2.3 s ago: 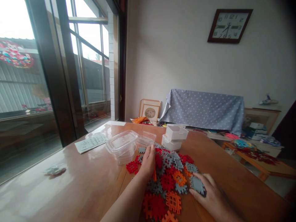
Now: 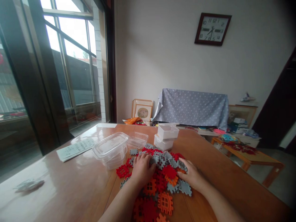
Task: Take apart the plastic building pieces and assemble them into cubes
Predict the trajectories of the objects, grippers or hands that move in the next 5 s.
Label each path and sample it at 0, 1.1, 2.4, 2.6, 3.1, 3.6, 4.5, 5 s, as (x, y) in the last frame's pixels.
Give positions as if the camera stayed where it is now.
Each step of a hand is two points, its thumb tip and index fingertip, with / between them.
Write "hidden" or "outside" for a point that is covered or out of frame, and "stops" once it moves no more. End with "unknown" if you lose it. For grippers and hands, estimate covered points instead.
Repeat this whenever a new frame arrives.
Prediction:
left hand: (155, 165)/(154, 159) (150, 156)/(151, 158) (163, 172)/(157, 155) (163, 172)/(157, 155) (163, 172)/(157, 156) (161, 167)/(155, 159) (150, 159)/(148, 152) (142, 153)/(143, 150)
right hand: (179, 172)/(178, 158) (164, 158)/(161, 151) (167, 155)/(169, 150) (168, 155)/(171, 151) (168, 153)/(170, 153) (168, 150)/(167, 148) (169, 150)/(166, 151) (172, 195)/(173, 163)

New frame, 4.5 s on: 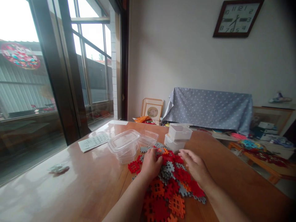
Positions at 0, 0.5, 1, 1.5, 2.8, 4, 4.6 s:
pile of red, orange and gray plastic building pieces: (166, 180) (165, 181) (165, 181) (167, 180) (167, 182) (169, 180) (172, 179)
left hand: (161, 158)/(159, 150) (154, 151)/(154, 148) (170, 167)/(169, 158) (169, 169)/(170, 166) (151, 151)/(153, 150) (162, 159)/(159, 155) (159, 149)/(161, 149)
right hand: (183, 151)/(179, 152) (185, 197)/(185, 165) (186, 178)/(182, 167) (184, 160)/(183, 154) (159, 190)/(156, 172) (180, 168)/(176, 162) (171, 176)/(169, 165)

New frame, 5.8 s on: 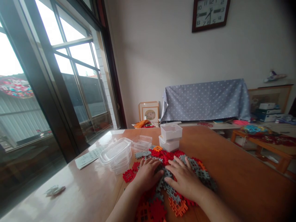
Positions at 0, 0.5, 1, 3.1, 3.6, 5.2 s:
pile of red, orange and gray plastic building pieces: (166, 181) (167, 178) (171, 174) (173, 172) (171, 176) (168, 183)
left hand: (163, 171)/(163, 164) (153, 163)/(152, 165) (160, 149)/(159, 150) unknown
right hand: (167, 179)/(166, 169) (175, 174)/(170, 171) (165, 184)/(162, 166) (168, 186)/(166, 173) (168, 186)/(165, 172) (162, 191)/(153, 180)

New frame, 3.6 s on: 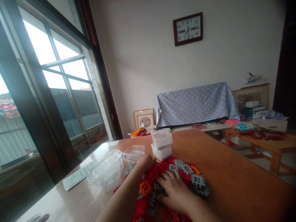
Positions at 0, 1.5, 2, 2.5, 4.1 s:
pile of red, orange and gray plastic building pieces: (164, 186) (159, 195) (159, 197) (162, 196) (159, 200)
left hand: (155, 159)/(151, 162) (137, 169)/(136, 175) (141, 173)/(140, 171) (150, 193)/(143, 171) (135, 166)/(137, 169)
right hand: (159, 199)/(156, 183) (152, 206)/(143, 195) (170, 167)/(168, 163) (178, 169)/(181, 163) (180, 171)/(186, 165)

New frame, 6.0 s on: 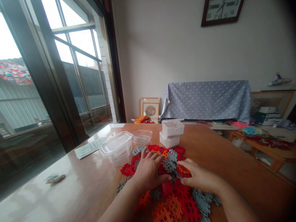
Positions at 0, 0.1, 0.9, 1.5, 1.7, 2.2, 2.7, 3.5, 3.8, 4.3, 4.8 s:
pile of red, orange and gray plastic building pieces: (166, 182) (166, 182) (161, 177) (165, 182) (166, 184) (159, 181) (156, 177) (159, 179) (159, 179) (159, 182) (156, 180)
left hand: (173, 180)/(169, 160) (178, 191)/(174, 164) (168, 179)/(174, 176) (148, 158)/(154, 148) (171, 175)/(172, 166) outside/(189, 184) (176, 190)/(178, 185) (162, 161)/(162, 164) (149, 153)/(150, 148) (154, 156)/(156, 153) (181, 216)/(181, 179)
right hand: (183, 181)/(176, 164) (183, 179)/(175, 165) (178, 162)/(175, 154) (180, 154)/(179, 145) (183, 154)/(181, 146) outside/(198, 183) (194, 199)/(189, 176) (192, 185)/(185, 174) (175, 165)/(173, 159) (173, 153)/(174, 147) (201, 217)/(195, 183)

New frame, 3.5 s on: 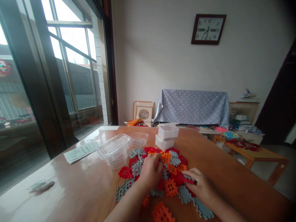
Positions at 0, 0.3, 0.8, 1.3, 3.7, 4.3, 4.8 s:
pile of red, orange and gray plastic building pieces: (158, 179) (158, 179) (159, 181) (156, 180) (154, 174) (153, 177) (155, 177)
left hand: (162, 161)/(162, 164) (149, 154)/(149, 150) (155, 156)/(156, 154) (181, 210)/(179, 177) (182, 198)/(177, 196) (151, 154)/(154, 157) (146, 152)/(148, 151)
right hand: (188, 182)/(181, 173) (173, 164)/(171, 159) (172, 154)/(171, 149) (196, 210)/(190, 180) (201, 203)/(193, 191) (169, 164)/(167, 159) (157, 201)/(151, 176)

